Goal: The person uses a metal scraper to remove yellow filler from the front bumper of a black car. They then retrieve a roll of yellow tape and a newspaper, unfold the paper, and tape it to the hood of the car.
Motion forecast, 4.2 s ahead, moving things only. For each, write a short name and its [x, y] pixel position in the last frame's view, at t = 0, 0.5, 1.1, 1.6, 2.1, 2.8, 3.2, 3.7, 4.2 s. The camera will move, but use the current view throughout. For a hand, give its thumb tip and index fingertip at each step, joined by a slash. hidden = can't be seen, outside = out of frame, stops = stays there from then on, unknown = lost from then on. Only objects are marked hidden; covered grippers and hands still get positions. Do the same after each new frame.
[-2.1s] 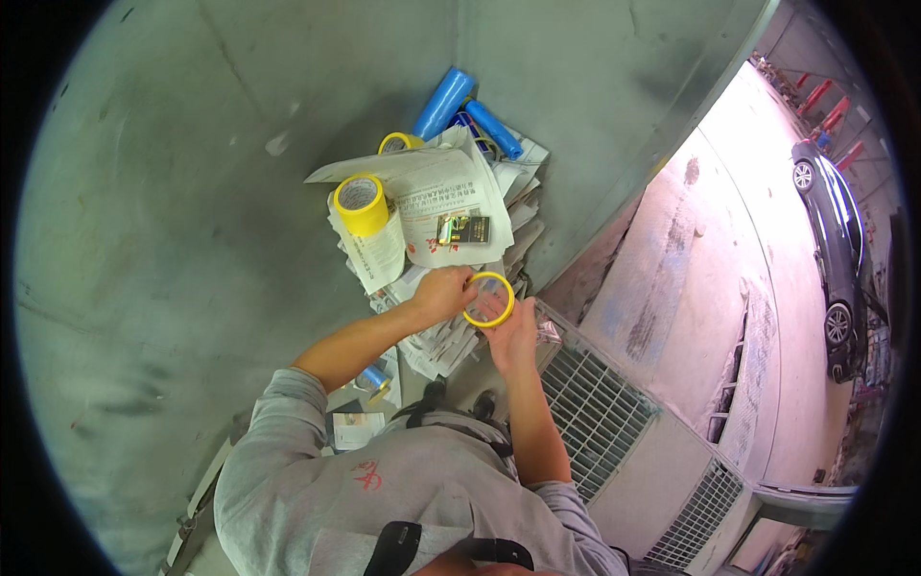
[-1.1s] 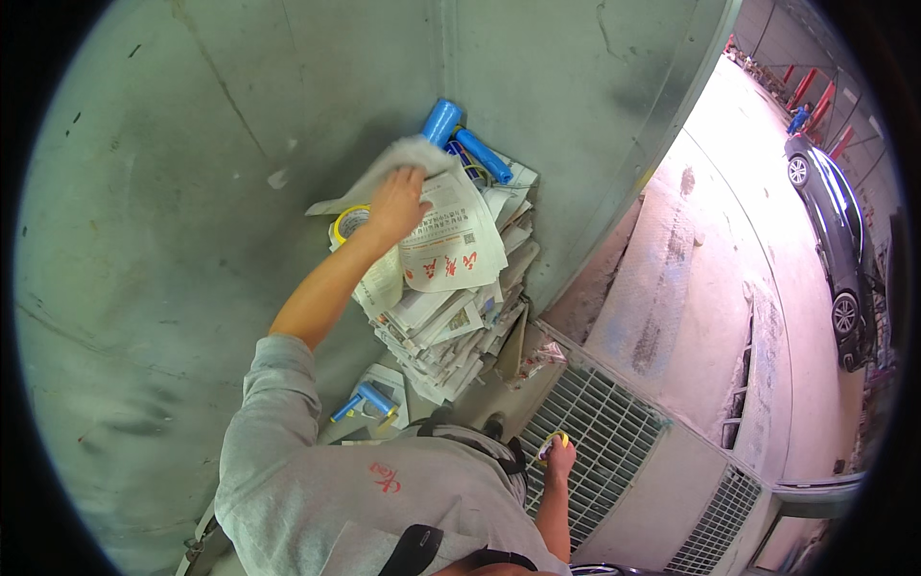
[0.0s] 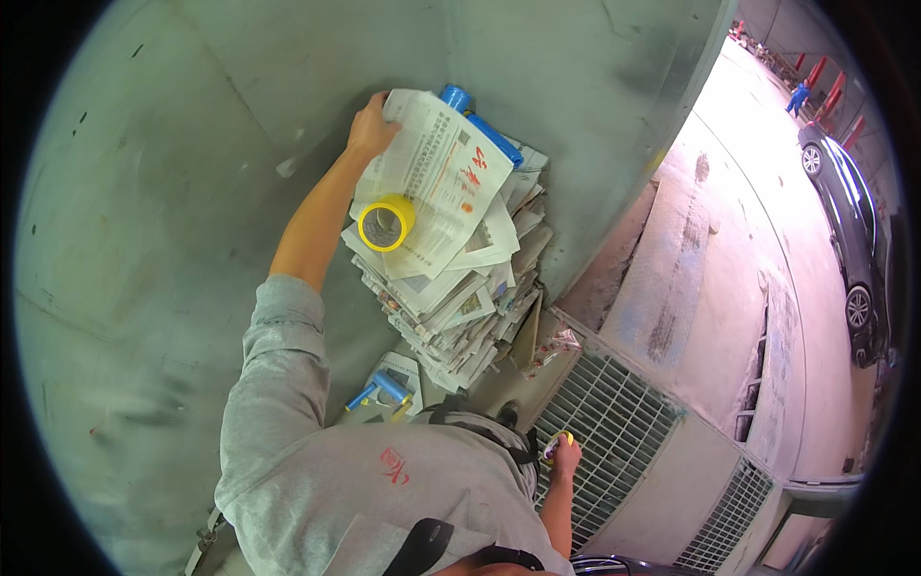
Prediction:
narrow yellow tape roll: [560, 445] [528, 365] [500, 373] [344, 450] [375, 451] [269, 531] [233, 553] outside outside
bundle of folded newspapers: [435, 180] [440, 54] [218, 268] outside outside outside outside outside outside
left hand: [397, 123]/[389, 106] [355, 1]/outside [91, 355]/[83, 358] outside outside outside outside outside outside
right hand: [561, 436]/[557, 438] [514, 368]/[529, 357] [493, 382]/[493, 360] [364, 476]/[347, 483] [384, 456]/[391, 451] [253, 551]/[257, 548] [235, 560]/[238, 560] outside outside

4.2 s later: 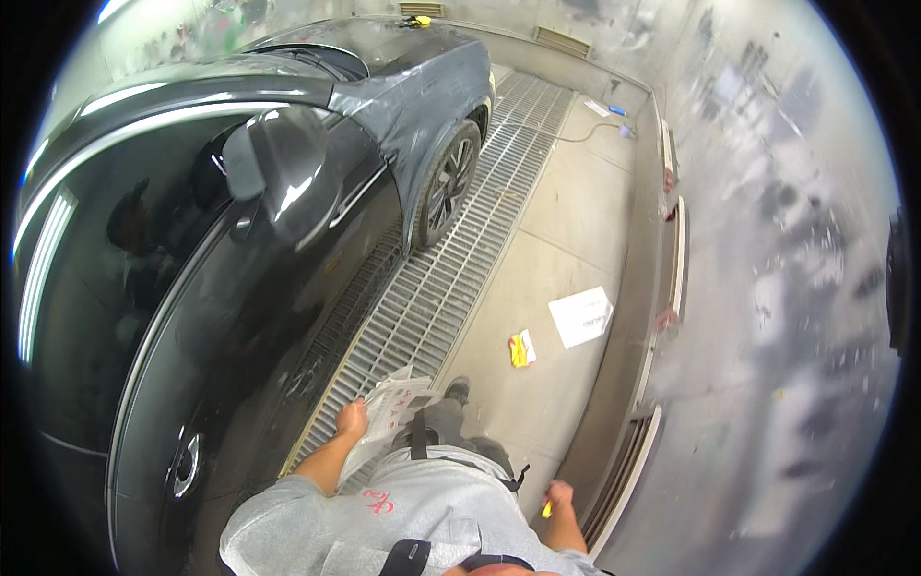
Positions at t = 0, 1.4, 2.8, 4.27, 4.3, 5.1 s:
narrow yellow tape roll: [547, 508] [604, 243] hidden hidden hidden hidden
bundle of folded newspapers: [389, 410] [338, 48] [367, 54] stops
single newspaper sheet: hidden hidden hidden [542, 92] [544, 92] [537, 118]
left hand: [364, 409]/[362, 406] [317, 55]/[311, 62] [512, 42]/[504, 40] [515, 104]/[520, 109] [516, 104]/[520, 107] [532, 116]/[533, 123]
right hand: [549, 483]/[546, 485] [586, 225]/[584, 230] [559, 169]/[556, 173] [580, 76]/[575, 80] [582, 78]/[577, 82] [564, 104]/[562, 110]

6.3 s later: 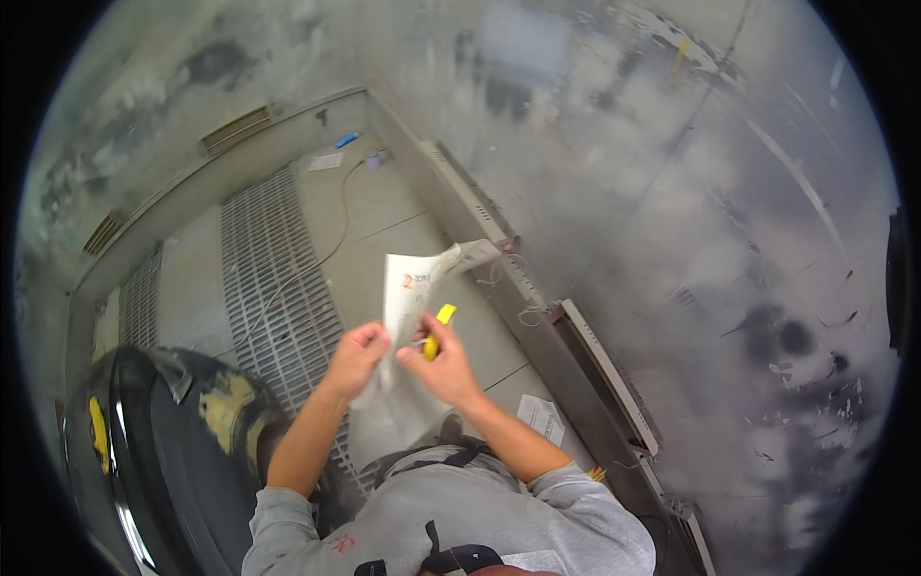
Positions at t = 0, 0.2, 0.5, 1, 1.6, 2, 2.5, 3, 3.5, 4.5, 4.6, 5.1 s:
narrow yellow tape roll: [437, 331] [530, 315] [656, 287] [822, 239] [612, 78] [599, 80] [596, 74] [618, 69] [649, 69] [772, 75] [769, 71] [767, 79]
single newspaper sheet: [410, 324] [475, 287] [575, 229] [631, 175] [618, 166] stops
left hand: [388, 332]/[389, 338] [449, 263]/[457, 273] [424, 119]/[428, 130] [477, 3]/[477, 10] [599, 72]/[614, 49] [616, 78]/[625, 67] [623, 67]/[624, 73] [617, 57]/[626, 62] [617, 65]/[612, 65] outside outside [662, 63]/outside
right hand: [412, 339]/[422, 314] [515, 273]/[510, 271] [693, 255]/[685, 259] [797, 199]/[799, 220] [591, 101]/[596, 76] [570, 97]/[577, 91] [562, 92]/[572, 75] [586, 86]/[595, 74] [622, 84]/[630, 76] [739, 50]/[759, 102] [733, 44]/[754, 99] [717, 44]/[741, 94]

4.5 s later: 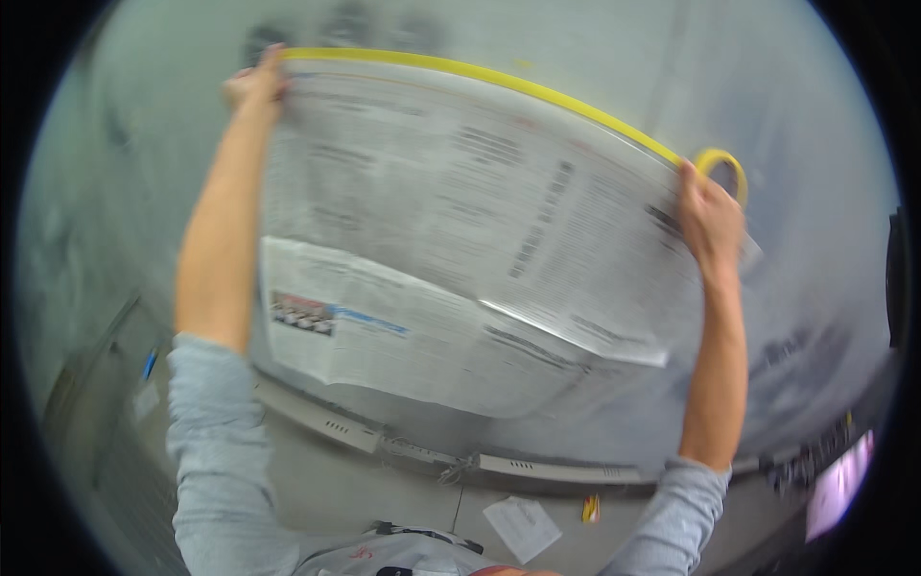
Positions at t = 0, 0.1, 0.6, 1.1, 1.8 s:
narrow yellow tape roll: [718, 180] [717, 180] [714, 189] [781, 262] [705, 351]
left hand: [282, 42]/[257, 69] [277, 45]/[253, 67] [588, 195]/[581, 109] [641, 222]/[654, 146] [717, 267]/[748, 222]
right hand: [687, 161]/[691, 203] [682, 156]/[689, 205] [661, 159]/[675, 204] [762, 246]/[758, 282] [673, 357]/[690, 375]

